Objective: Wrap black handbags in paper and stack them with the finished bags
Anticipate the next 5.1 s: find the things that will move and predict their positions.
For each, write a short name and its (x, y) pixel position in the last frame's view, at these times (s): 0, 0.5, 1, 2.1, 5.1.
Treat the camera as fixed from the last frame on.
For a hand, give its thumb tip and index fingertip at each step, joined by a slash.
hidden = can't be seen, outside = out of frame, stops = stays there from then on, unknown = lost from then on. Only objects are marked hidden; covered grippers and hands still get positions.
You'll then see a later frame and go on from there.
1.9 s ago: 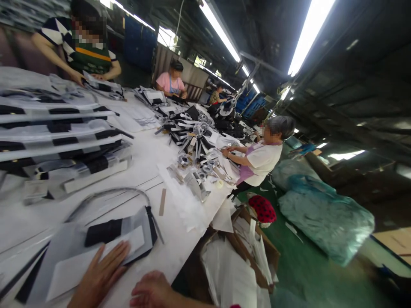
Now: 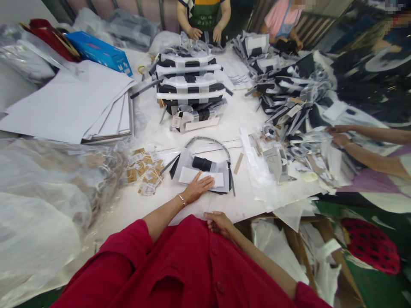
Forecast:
left hand: (205, 187)/(215, 184) (208, 188)/(215, 184) (206, 181)/(215, 176) (212, 182)/(211, 185) (211, 192)/(216, 184)

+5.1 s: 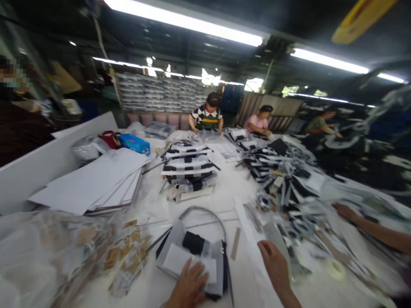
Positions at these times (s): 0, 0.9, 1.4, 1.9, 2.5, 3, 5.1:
black handbag wrapped in translucent paper: (191, 257) (192, 255) (195, 257) (195, 255) (193, 256) (194, 255) (213, 278)
left hand: (203, 296)/(211, 278) (198, 293)/(210, 276) (200, 294)/(211, 277) (206, 295)/(210, 276) (207, 296)/(213, 279) (207, 294)/(212, 278) (186, 290)/(181, 258)

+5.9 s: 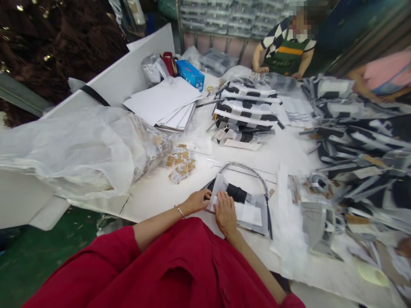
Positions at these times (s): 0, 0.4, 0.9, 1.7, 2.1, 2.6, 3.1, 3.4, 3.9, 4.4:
left hand: (208, 202)/(212, 196) (215, 193)/(213, 195) (209, 201)/(217, 181) (209, 193)/(210, 185) (220, 198)/(226, 191) (217, 211)/(220, 202) (216, 209)/(221, 203) (219, 195)/(222, 192) (228, 177)/(228, 173) (233, 179)/(233, 179)
right hand: (216, 204)/(218, 193) (215, 211)/(222, 194) (222, 208)/(223, 194) (218, 199)/(221, 188) (216, 199)/(218, 188) (239, 219)/(251, 200) (231, 211)/(246, 198) (217, 208)/(219, 195) stops

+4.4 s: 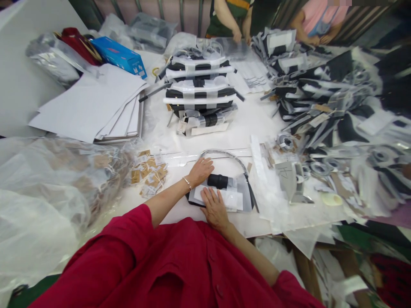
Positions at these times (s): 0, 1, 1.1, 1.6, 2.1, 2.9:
left hand: (210, 171)/(211, 171) (199, 195)/(196, 198) (201, 193)/(198, 196) (201, 190)/(199, 193) (195, 205)/(200, 193) (203, 203)/(211, 196)
right hand: (202, 207)/(202, 192) (200, 211)/(202, 193) (201, 212)/(202, 193) (210, 199)/(204, 190) (207, 208)/(204, 194) (211, 206)/(208, 195)

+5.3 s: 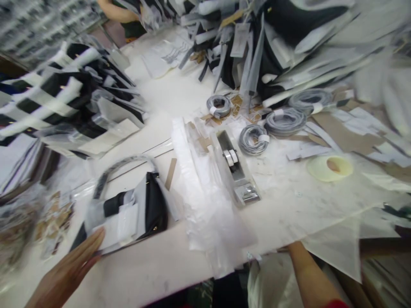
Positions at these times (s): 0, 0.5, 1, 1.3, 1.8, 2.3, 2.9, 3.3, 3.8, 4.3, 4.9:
black handbag wrapped in translucent paper: hidden (121, 218) (105, 235) (108, 235) (105, 240) (111, 235) (110, 235) (119, 231) (121, 232) (120, 230) (116, 232)
long white foam strip: hidden outside outside outside outside outside outside outside (122, 273) (127, 255) (127, 256)

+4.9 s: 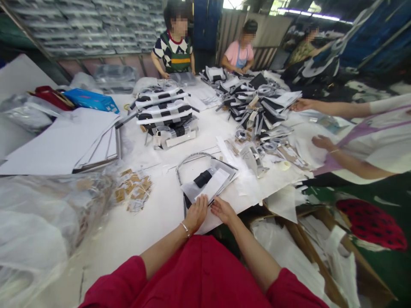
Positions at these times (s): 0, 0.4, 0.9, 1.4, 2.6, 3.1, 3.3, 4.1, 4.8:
black handbag wrapped in translucent paper: (208, 183) (207, 182) (208, 183) (205, 181) (195, 172) (195, 172) (195, 172) (194, 172) (191, 171)
long white foam strip: (218, 192) (218, 188) (218, 189) (213, 186) (197, 171) (197, 171) (197, 171) (196, 171) (192, 170)
left hand: (202, 206)/(208, 196) (199, 208)/(207, 197) (203, 213)/(207, 197) (192, 199)/(196, 190) (187, 194)/(179, 186) stops
right hand: (213, 196)/(213, 199) (209, 191)/(209, 196) (208, 192)/(209, 195) (200, 187)/(200, 192) (241, 153)/(239, 149) (236, 169)/(235, 169) (237, 168)/(236, 169) unknown

